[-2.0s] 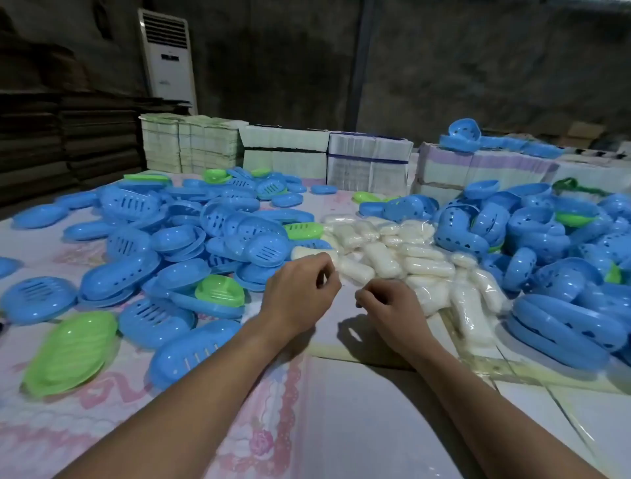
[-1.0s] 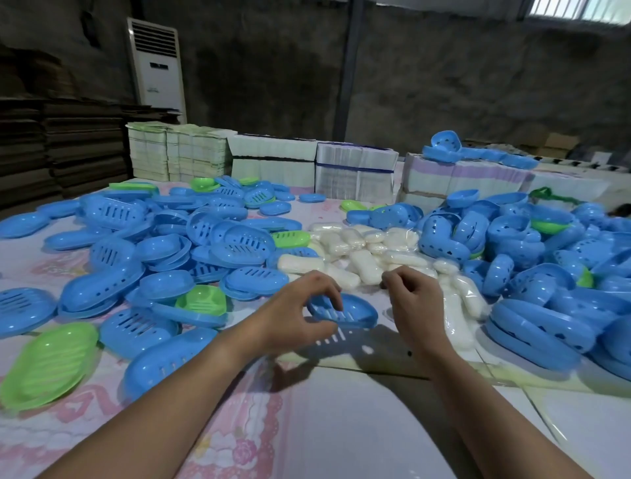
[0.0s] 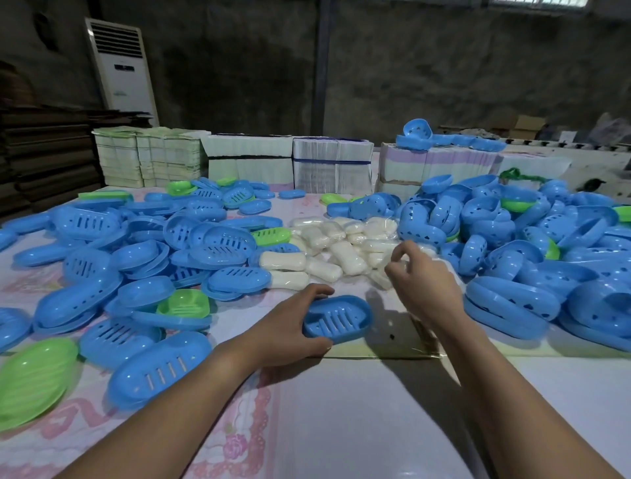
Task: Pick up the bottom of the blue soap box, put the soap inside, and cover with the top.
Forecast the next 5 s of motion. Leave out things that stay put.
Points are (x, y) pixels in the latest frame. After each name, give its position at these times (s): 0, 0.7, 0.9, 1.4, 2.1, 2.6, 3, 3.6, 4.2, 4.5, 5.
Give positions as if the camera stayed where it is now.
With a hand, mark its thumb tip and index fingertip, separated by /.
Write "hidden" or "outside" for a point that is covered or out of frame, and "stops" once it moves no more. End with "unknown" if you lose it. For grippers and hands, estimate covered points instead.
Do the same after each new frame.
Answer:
blue slotted soap box bottom: (337, 318) (330, 320) (331, 318) (337, 318) (338, 318) (327, 319) (321, 300) (322, 302) (316, 302) (318, 299) (309, 289)
white wrapped soap bar: (412, 269) (334, 310) (331, 313) (339, 312) (339, 312) (318, 310) hidden hidden (324, 299) (324, 299) (312, 279)
blue perforated soap box lid: (515, 297) (515, 297) (515, 297) (512, 295) (403, 260) (347, 302) (336, 290) (335, 294) (335, 293) (333, 291) (330, 283)
left hand: (331, 341)/(335, 291) (331, 335)/(325, 296) (330, 334)/(326, 299) (328, 334)/(327, 301) (332, 338)/(328, 302) (320, 332)/(315, 283) (319, 305)/(304, 270) (316, 291)/(312, 271) (314, 285)/(313, 265) (311, 276)/(314, 264) (299, 267)/(299, 257)
right hand: (391, 265)/(393, 262) (344, 294)/(343, 281) (340, 296)/(340, 275) (474, 275)/(473, 250) (415, 268)/(390, 247) (355, 290)/(337, 280) (338, 318)/(334, 265) (335, 317)/(329, 262) (333, 308)/(328, 265) (329, 309)/(326, 264) (325, 298)/(329, 257)

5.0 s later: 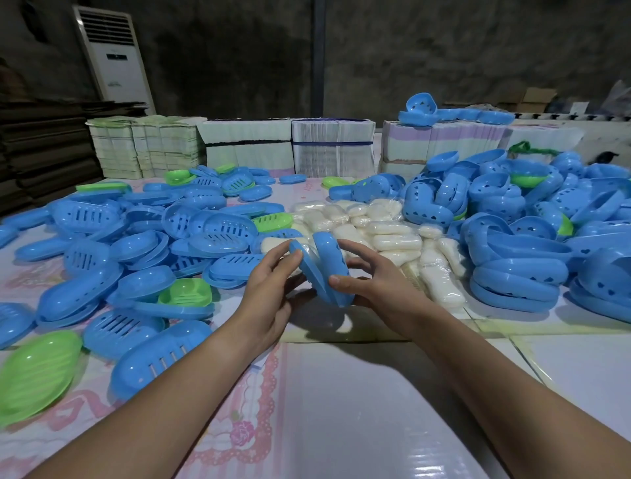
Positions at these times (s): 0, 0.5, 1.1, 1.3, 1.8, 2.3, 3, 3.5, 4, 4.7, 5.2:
blue slotted soap box bottom: (312, 274) (319, 277) (319, 274) (320, 276) (320, 280) (323, 280) (465, 309) outside stops
blue perforated soap box lid: (333, 267) (331, 270) (332, 270) (332, 272) (332, 277) (334, 278) (447, 304) outside outside stops
blue slotted soap box bottom: (239, 267) (239, 267) (239, 267) (239, 267) (239, 267) (239, 267) (239, 267) (239, 267) (239, 267) (246, 266) (252, 266)
left hand: (300, 252)/(301, 242) (313, 258)/(314, 239) (321, 260)/(312, 237) (322, 265)/(313, 238) (324, 271)/(315, 244) (333, 271)/(320, 241) (319, 267)/(331, 265) (326, 281)/(340, 281) (326, 285)/(338, 289) (269, 278)/(269, 243) (265, 279)/(260, 244)
right hand: (328, 282)/(332, 240) (326, 289)/(332, 236) (325, 278)/(326, 244) (329, 278)/(324, 249) (324, 284)/(325, 253) (325, 287)/(327, 250) (433, 336)/(450, 272) outside (442, 262)/(434, 257) (331, 287)/(318, 283) (337, 285)/(321, 282)

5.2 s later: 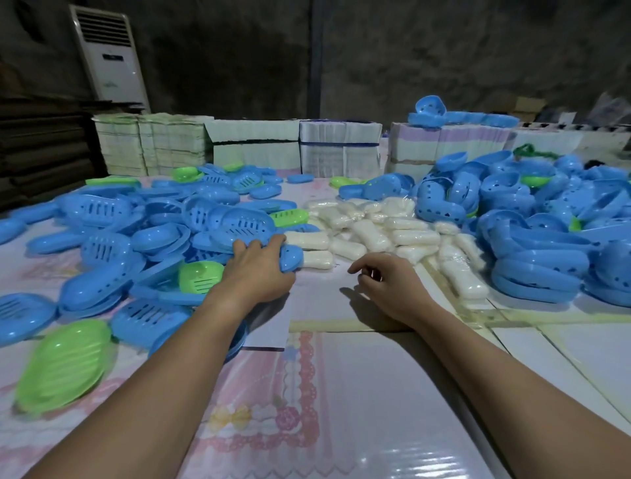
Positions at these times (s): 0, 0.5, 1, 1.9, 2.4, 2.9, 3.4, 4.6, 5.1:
blue slotted soap box bottom: (274, 259) (336, 242) (347, 266) (356, 270) (348, 269) (349, 269) (347, 270) (341, 269) (341, 269)
white wrapped soap bar: (461, 278) (461, 278) (438, 273) (358, 258) (352, 261) (353, 262) (353, 263) (344, 260) (343, 261)
blue perforated soap box lid: hidden hidden hidden hidden hidden (511, 215) (404, 232) (405, 220) (420, 216)
blue perforated soap box lid: hidden hidden hidden hidden hidden hidden hidden (397, 211) (392, 253)
blue perforated soap box lid: hidden hidden hidden hidden hidden hidden hidden (431, 254) (443, 262)
left hand: (290, 272)/(282, 237) (368, 261)/(330, 240) (326, 235)/(362, 258) (352, 247)/(366, 257) (333, 239)/(357, 256) (332, 240)/(367, 268) (333, 240)/(366, 264) (315, 238)/(356, 260) (318, 239)/(359, 258)
right hand: (364, 276)/(348, 273) (398, 256)/(392, 246) (416, 272)/(421, 251) (358, 263)/(356, 238) (391, 236)/(386, 223) (471, 245)/(468, 230) (428, 235)/(425, 214) (417, 228)/(420, 235) (440, 226)/(442, 233)

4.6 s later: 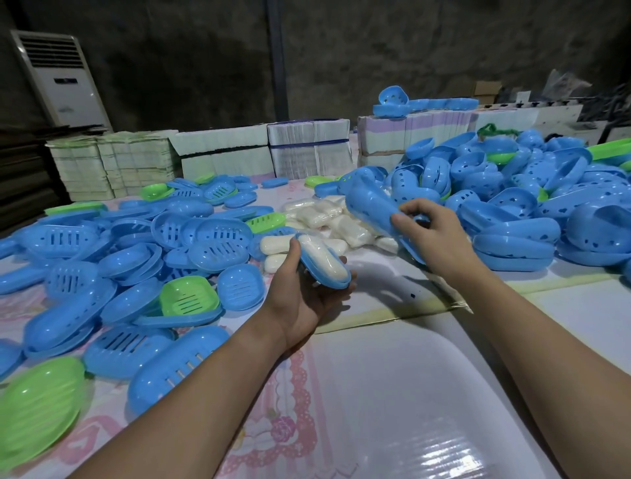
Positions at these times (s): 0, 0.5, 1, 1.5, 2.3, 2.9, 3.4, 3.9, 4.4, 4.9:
blue slotted soap box bottom: (322, 267) (322, 268) (323, 269) (333, 272) (336, 277) (328, 272) (332, 275) (345, 267) (595, 300) outside
white wrapped soap bar: (323, 257) (323, 258) (321, 260) (338, 265) hidden hidden hidden hidden hidden hidden
blue perforated soap box lid: (380, 209) (394, 204) (342, 244) (355, 240) (347, 267) (338, 266) (341, 268) (355, 258) (585, 284) outside
blue perforated soap box lid: (370, 201) (370, 244) hidden hidden (386, 257) stops
blue perforated soap box lid: (409, 240) (423, 246) (437, 252) stops
left hand: (293, 238)/(336, 256) (295, 239)/(339, 253) (302, 237)/(333, 246) (323, 239)/(351, 248) (317, 232)/(348, 246) (313, 236)/(346, 247) (313, 235)/(337, 246) (320, 244)/(343, 242) (340, 260)/(359, 265) (343, 264)/(363, 269)
right hand: (392, 216)/(396, 222) (414, 211)/(418, 217) (347, 233)/(340, 223) (349, 227)/(340, 226) (333, 245)/(336, 227) (328, 247)/(330, 231) (328, 251)/(329, 234) (332, 264)/(342, 215) (549, 295)/(587, 278) (557, 250)/(562, 240)

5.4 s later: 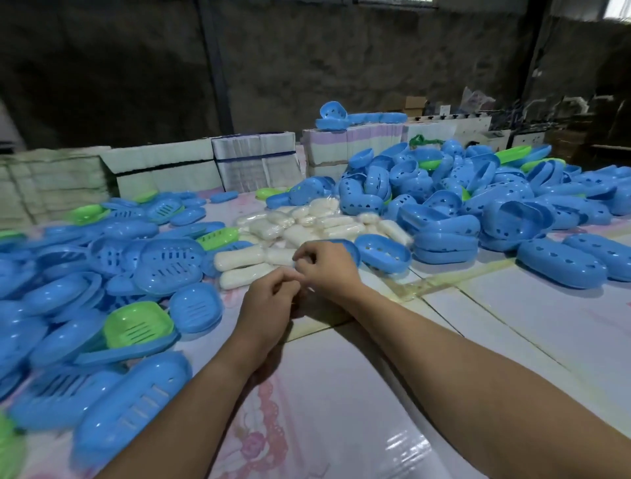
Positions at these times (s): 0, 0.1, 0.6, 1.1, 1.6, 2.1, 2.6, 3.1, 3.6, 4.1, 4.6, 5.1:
blue slotted soap box bottom: (195, 308) (195, 308) (221, 290) (249, 271) (244, 268) (252, 279) (254, 277) (256, 277) (255, 290) (255, 286) stops
white wrapped soap bar: hidden hidden (299, 237) (299, 237) (299, 237) (299, 237) (297, 239) (302, 221) (252, 263) (253, 276) (255, 277) (260, 279)
blue perforated soap box lid: (342, 252) (342, 252) (342, 252) (342, 252) (342, 252) (342, 252) (342, 252) (342, 252) (342, 252) (342, 252) (316, 267) (291, 273)
left hand: (295, 284)/(313, 285) (293, 282)/(312, 281) (223, 300)/(214, 274) (255, 280)/(262, 252) (230, 244)/(270, 254) (230, 247)/(280, 258) (226, 254)/(288, 263) (229, 248)/(282, 263) (236, 246)/(283, 257) (230, 251)/(271, 254) (228, 255)/(269, 256) (237, 247)/(285, 246)
right hand: (294, 261)/(291, 262) (280, 270)/(286, 273) (294, 272)/(282, 272) (316, 253)/(304, 248) (306, 263)/(297, 248) (318, 245)/(316, 234) (300, 247)/(306, 232) (289, 236)/(300, 204) (251, 277)/(251, 244) (251, 277)/(249, 256) (318, 277)/(298, 238) (281, 257)/(286, 222)

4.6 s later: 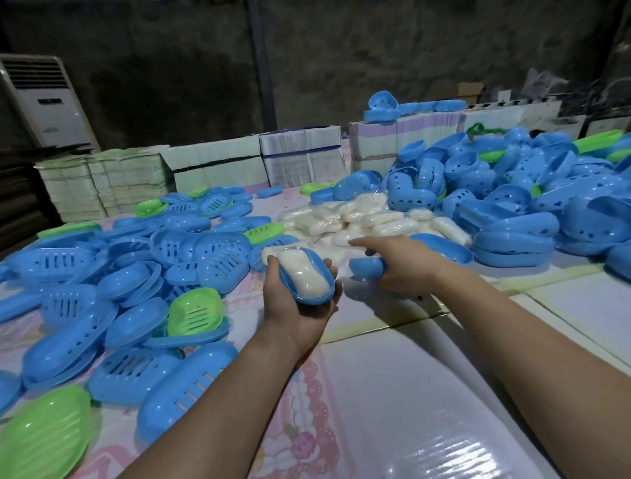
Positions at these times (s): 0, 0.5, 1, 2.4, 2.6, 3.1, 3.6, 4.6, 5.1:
blue slotted soap box bottom: (307, 278) (309, 281) (311, 281) (318, 277) (317, 275) (315, 276) (321, 273) (320, 276) (323, 281)
blue perforated soap box lid: (373, 267) (352, 272) (353, 278) (329, 277) (329, 275) (323, 277) (329, 274) (323, 280) (335, 282)
left hand: (278, 250)/(318, 252) (287, 243)/(335, 243) (286, 244)/(330, 248) (308, 231)/(344, 245) (307, 231)/(345, 244) (300, 231)/(341, 244) (308, 234)/(348, 244) (308, 241)/(340, 244) (310, 247)/(347, 249)
right hand: (367, 276)/(348, 235) (331, 254)/(336, 218) (331, 262)/(348, 229) (317, 260)/(320, 223) (319, 253)/(319, 226) (313, 261)/(324, 218) (321, 259)/(323, 215) (321, 269)/(320, 222) (319, 273)/(324, 230)

